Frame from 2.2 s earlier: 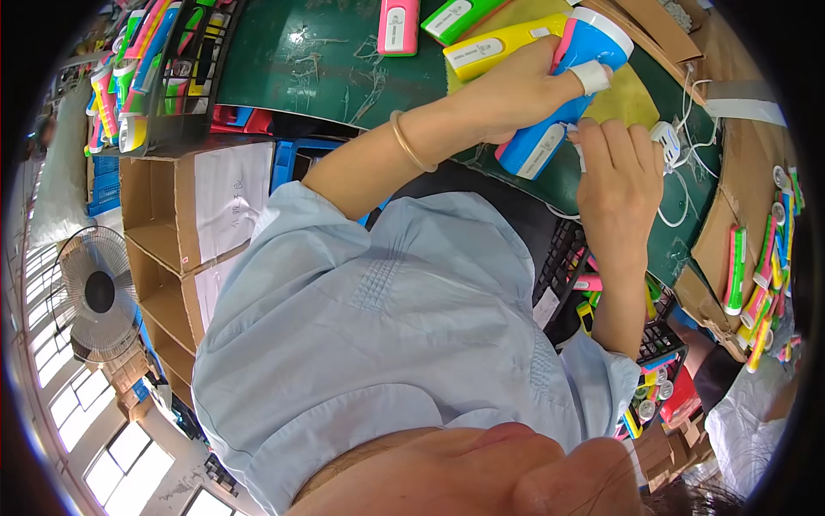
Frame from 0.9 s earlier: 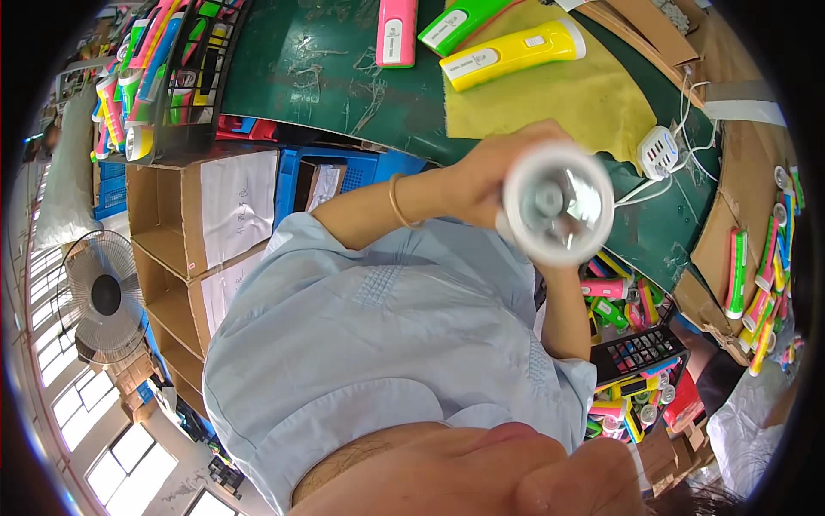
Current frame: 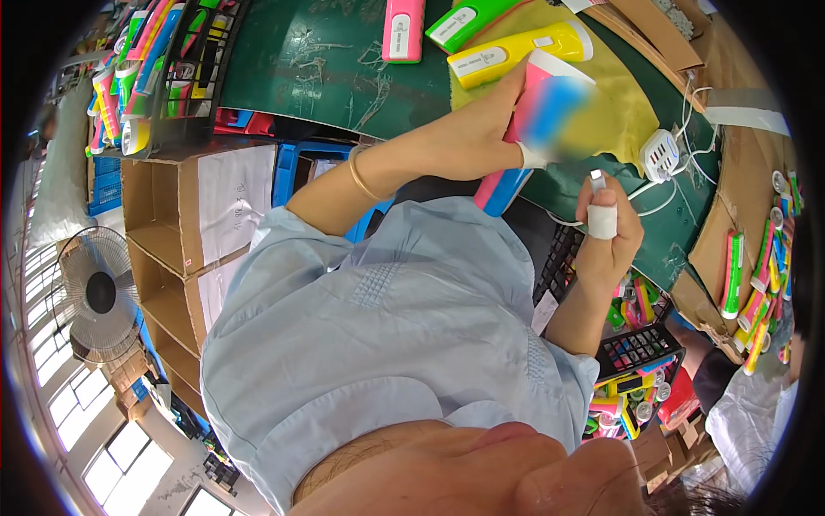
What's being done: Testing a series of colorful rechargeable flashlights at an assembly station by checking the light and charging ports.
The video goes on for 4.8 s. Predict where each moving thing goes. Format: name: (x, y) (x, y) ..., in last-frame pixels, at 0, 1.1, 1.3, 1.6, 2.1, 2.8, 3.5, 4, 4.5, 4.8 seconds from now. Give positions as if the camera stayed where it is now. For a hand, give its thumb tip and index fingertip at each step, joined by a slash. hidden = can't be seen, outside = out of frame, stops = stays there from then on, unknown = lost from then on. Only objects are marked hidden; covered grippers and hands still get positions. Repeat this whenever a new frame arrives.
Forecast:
blue and pink flashlight: (531, 132) (554, 136) (521, 111) (557, 143) (558, 135) (553, 129) (599, 118) (728, 202) (722, 216) (722, 216)
green and yellow flashlight: hidden hidden hidden hidden hidden hidden hidden outside outside (617, 134)
white charging cable: (597, 193) (580, 161) (618, 204) (621, 203) (618, 194) (612, 203) (637, 190) (612, 216) (596, 170) (608, 182)
left hand: (551, 162)/(549, 94) (564, 175)/(556, 103) (554, 121)/(540, 73) (581, 83)/(582, 84) (547, 43)/(565, 94) (500, 24)/(571, 55) (612, 87)/(614, 64) outside outside (498, 68)/(528, 6)
right hand: (597, 188)/(582, 200) (571, 150)/(574, 156) (621, 203)/(630, 174) (552, 169)/(543, 144) (552, 152)/(540, 123) (545, 155)/(539, 138) (607, 152)/(560, 130) (703, 210)/(722, 201) (632, 154)/(573, 123) (588, 206)/(582, 156)

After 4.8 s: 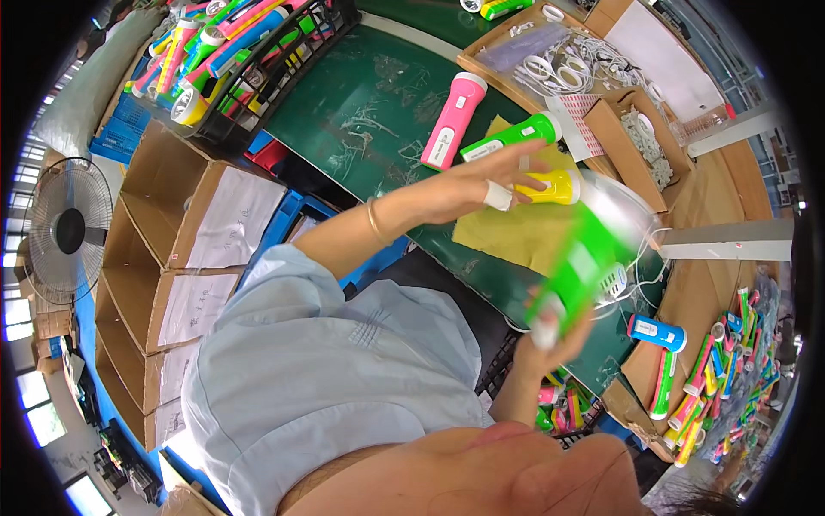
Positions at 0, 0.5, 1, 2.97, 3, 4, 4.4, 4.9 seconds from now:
green and yellow flashlight: (580, 267) (530, 256) (555, 232) (525, 284) (530, 276) (516, 249) (490, 230) (504, 205)
white charging cable: (563, 302) (574, 318) (537, 328) (533, 321) (533, 323) (551, 323) (534, 257) (511, 258)
left hand: (514, 205)/(548, 157) (554, 241)/(556, 236) (567, 213)/(573, 183) (510, 313)/(533, 240) (515, 310)/(533, 231) (534, 254)/(527, 215) (513, 222)/(512, 202) (521, 201)/(532, 172)
right hand: (547, 316)/(549, 279) (545, 300)/(550, 282) (557, 299)/(551, 285) (540, 310)/(529, 311) (541, 311)/(529, 313) (561, 315)/(567, 298) (508, 271)/(522, 253) (502, 276)/(500, 261)

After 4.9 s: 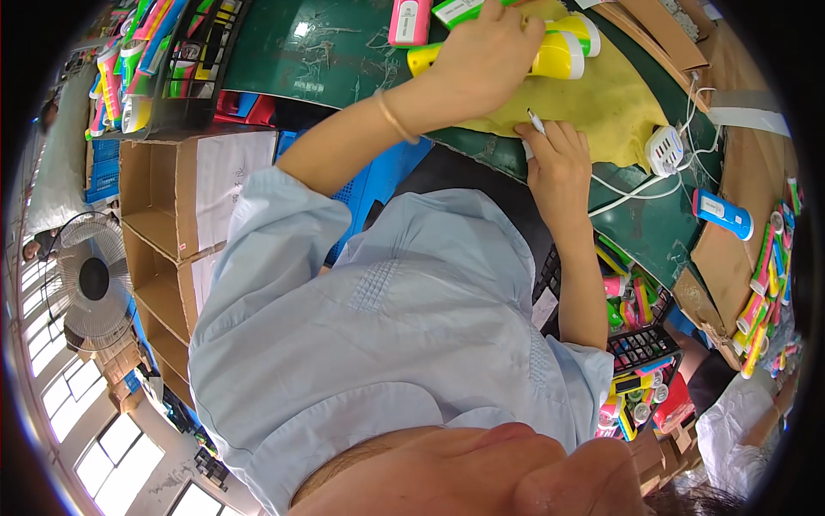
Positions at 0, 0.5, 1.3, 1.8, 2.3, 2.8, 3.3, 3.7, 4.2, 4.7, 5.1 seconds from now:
green and yellow flashlight: (503, 57) (527, 76) (505, 160) (598, 170) (559, 136) (732, 217) (747, 287) stops
blue and yellow flashlight: hidden hidden hidden hidden hidden hidden outside hidden (549, 97) (543, 122) (559, 107)
white charging cable: (538, 125) (572, 212) (599, 160) (613, 181) (625, 200) (608, 199) (596, 184) (585, 191) (612, 128) (631, 216) (622, 208)
yellow cloth: (580, 101) (564, 140) (552, 112) stops
left hand: (528, 56)/(529, 20) (548, 110)/(532, 42) (498, 215)/(489, 178) (526, 221)/(549, 141) (556, 183)/(568, 102) (523, 35)/(543, 16) outside unknown
right hand: (533, 150)/(526, 132) (569, 190)/(593, 155) (506, 119)/(544, 108) (542, 171)/(585, 145) (518, 180)/(559, 141) (691, 203)/(702, 221) (632, 166)/(631, 152) (603, 146)/(591, 133) (520, 131)/(508, 102) (561, 166)/(562, 140) (575, 197)/(580, 176)

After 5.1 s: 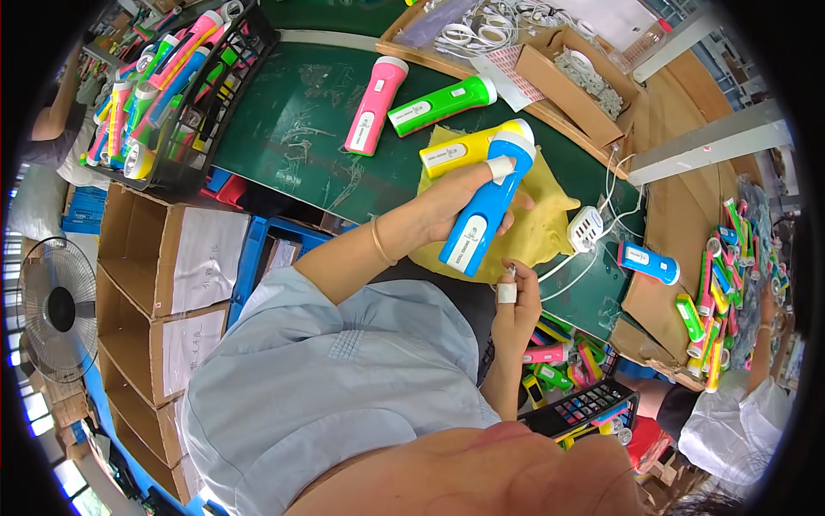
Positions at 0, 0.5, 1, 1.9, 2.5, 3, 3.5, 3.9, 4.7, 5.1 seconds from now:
blue and yellow flashlight: (490, 204) (491, 145) (487, 195) (478, 282) (484, 230) (488, 221) (489, 226) (456, 192) (497, 219) (495, 237)
white charging cable: (541, 276) (533, 244) (493, 283) (543, 271) (525, 257) (508, 232) (508, 239) (553, 296) (549, 250) (554, 265)
left hand: (509, 167)/(518, 183) (521, 144)/(476, 81) (515, 175)/(508, 182) (471, 296)/(500, 249) (493, 252)/(495, 186) (496, 251)/(490, 190) (494, 249)/(487, 192) (484, 195)/(458, 161) (499, 147)/(507, 159) (519, 231)/(517, 210)
right hand: (507, 276)/(510, 258) (540, 239)/(537, 231) (502, 239)/(500, 226) (474, 276)/(484, 239) (529, 256)/(515, 268) (507, 236)/(511, 249) (506, 237)/(504, 238) (560, 343)/(541, 335) (490, 227)/(484, 217) (498, 254)/(490, 257)

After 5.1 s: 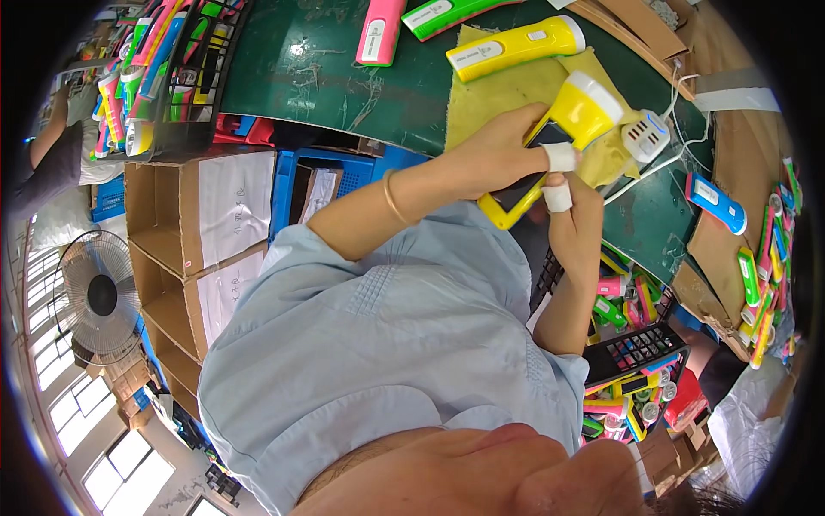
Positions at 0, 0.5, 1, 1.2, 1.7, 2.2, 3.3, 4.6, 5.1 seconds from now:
blue and yellow flashlight: (548, 152) (520, 178) (500, 172) (498, 133) (588, 130) (695, 164) (736, 300) stops
blue and green flashlight: hidden hidden hidden hidden hidden hidden outside (551, 178) (526, 137)
white charging cable: (619, 192) (612, 173) (597, 159) (611, 178) (632, 149) (594, 211) (594, 211) (579, 216) (606, 204)
left hand: (577, 147)/(574, 121) (510, 233)/(500, 199) (494, 224)/(489, 215) (468, 182)/(499, 212) (536, 210)/(553, 212) (524, 114)/(547, 103) outside (524, 157)/(563, 174) (550, 90)/(570, 117)
right hand: (553, 174)/(544, 177) (549, 134)/(562, 119) (539, 132)/(547, 115) (568, 150)/(533, 131) (565, 159)/(614, 150) (659, 169)/(691, 182) (737, 282)/(742, 281) (613, 140)/(613, 125) (559, 156)/(555, 143)

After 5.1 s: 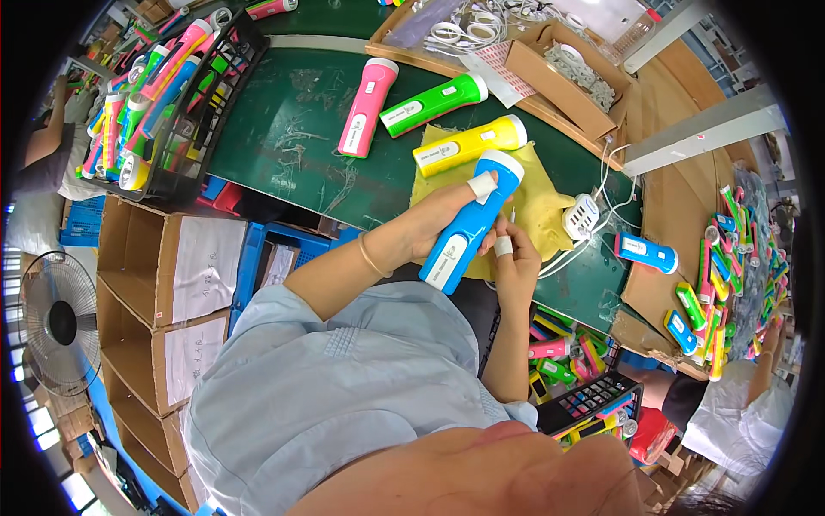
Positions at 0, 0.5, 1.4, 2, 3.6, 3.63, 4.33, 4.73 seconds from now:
blue and green flashlight: (470, 222) (469, 236) (481, 187) (461, 198) (474, 218) (474, 218) (470, 214) (482, 203)
white charging cable: (541, 271) (547, 265) (493, 219) (528, 280) (497, 230) (497, 229) (540, 263) (534, 252)
left hand: (491, 182)/(507, 201) (485, 198)/(502, 214) (497, 146)/(511, 161) (456, 163)/(487, 166) (487, 247)/(476, 181) (488, 246)/(476, 180) (480, 165)/(496, 174) (468, 144)/(473, 178)
right hand: (498, 235)/(495, 225) (498, 239)/(497, 227) (503, 225)/(502, 211) (453, 304)/(447, 283) (494, 235)/(501, 246) (494, 233)/(501, 245) (469, 240)/(467, 219) (464, 228)/(465, 208)

